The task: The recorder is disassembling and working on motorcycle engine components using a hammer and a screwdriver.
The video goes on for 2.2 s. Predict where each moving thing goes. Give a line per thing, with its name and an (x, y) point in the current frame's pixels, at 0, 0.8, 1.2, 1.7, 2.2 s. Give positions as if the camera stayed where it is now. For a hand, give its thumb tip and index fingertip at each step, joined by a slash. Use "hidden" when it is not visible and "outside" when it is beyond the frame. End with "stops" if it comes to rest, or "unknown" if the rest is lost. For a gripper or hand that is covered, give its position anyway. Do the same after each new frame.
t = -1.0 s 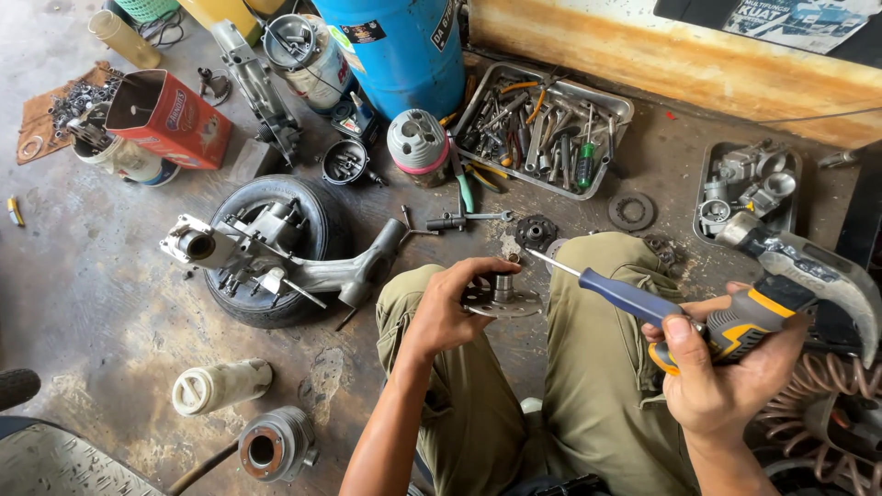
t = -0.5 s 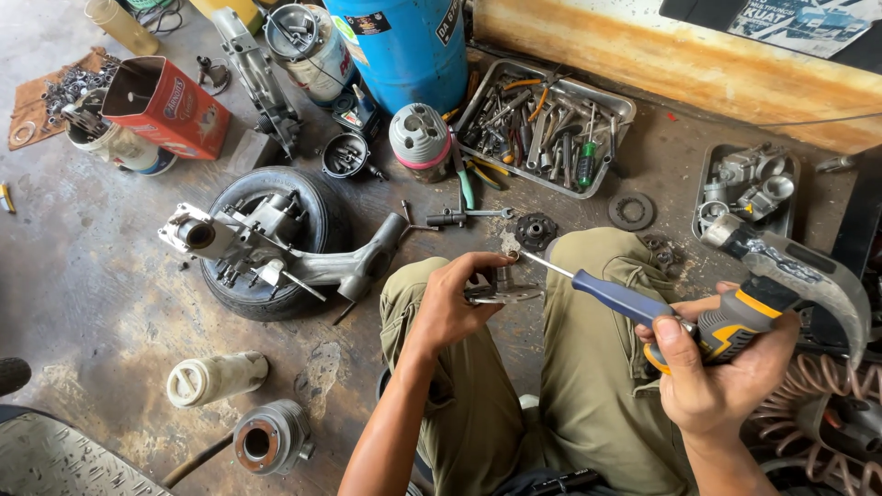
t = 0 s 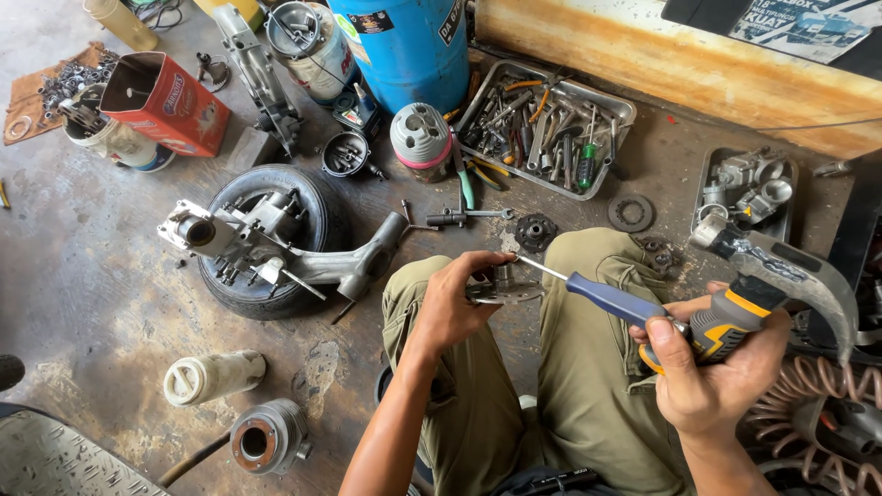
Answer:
claw hammer with gray and yellow grip: (747, 300) (665, 303) (641, 312) (629, 309) (627, 307)
blue-handled screwdriver: (605, 298) (571, 312) (561, 314) stops
right hand: (665, 326)/(722, 293) (613, 335)/(660, 301) (597, 340)/(624, 319) (590, 336)/(617, 316) (588, 335)/(614, 314)

